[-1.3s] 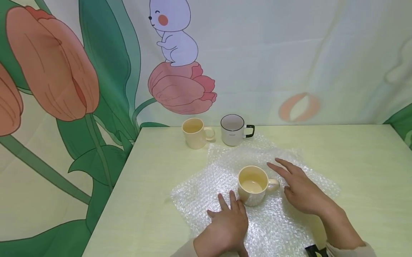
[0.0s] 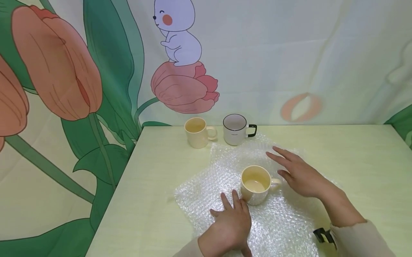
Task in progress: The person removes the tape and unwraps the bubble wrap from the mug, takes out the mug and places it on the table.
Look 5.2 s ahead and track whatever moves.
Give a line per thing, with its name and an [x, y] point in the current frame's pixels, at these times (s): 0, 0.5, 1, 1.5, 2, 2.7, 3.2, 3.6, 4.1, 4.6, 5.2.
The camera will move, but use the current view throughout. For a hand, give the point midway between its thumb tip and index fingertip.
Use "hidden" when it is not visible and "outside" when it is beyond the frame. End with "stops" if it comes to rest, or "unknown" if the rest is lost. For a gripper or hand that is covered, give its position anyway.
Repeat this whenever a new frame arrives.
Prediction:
right hand: [261, 159] [257, 157] [253, 156] [246, 158] [243, 158] [243, 158] [243, 158] [242, 158] [244, 157] [252, 155] [258, 166]

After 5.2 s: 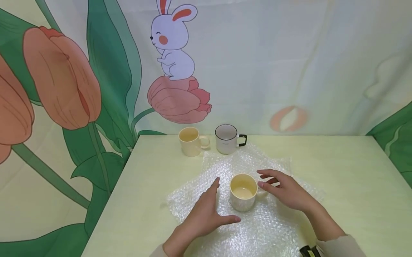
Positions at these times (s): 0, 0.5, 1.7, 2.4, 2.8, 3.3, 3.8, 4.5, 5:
cream mug with yellow interior: [243, 193] [243, 192] [242, 197] [242, 194] [243, 190] [246, 185] [252, 178] [260, 171] [263, 167]
left hand: [222, 188] [230, 187] [233, 193] [233, 190] [234, 187] [238, 182] [243, 176] [250, 169] [254, 165]
right hand: [247, 172] [245, 179] [244, 188] [244, 185] [246, 182] [250, 175] [254, 170] [260, 163] [265, 159]

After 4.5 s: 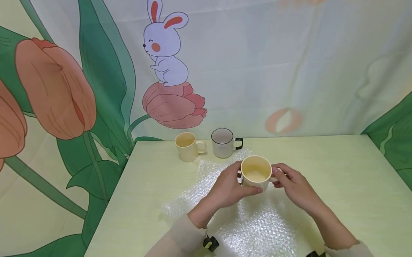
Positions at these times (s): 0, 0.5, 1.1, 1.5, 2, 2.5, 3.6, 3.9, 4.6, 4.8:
cream mug with yellow interior: [256, 173] [260, 170] [264, 165] [266, 162] [269, 160] [270, 158] [276, 152] [276, 149] [279, 146] [279, 146]
left hand: [246, 172] [250, 168] [253, 162] [255, 160] [257, 158] [258, 157] [264, 152] [265, 150] [268, 147] [268, 147]
right hand: [257, 166] [261, 161] [266, 156] [268, 153] [270, 151] [271, 151] [276, 145] [276, 143] [279, 140] [279, 140]

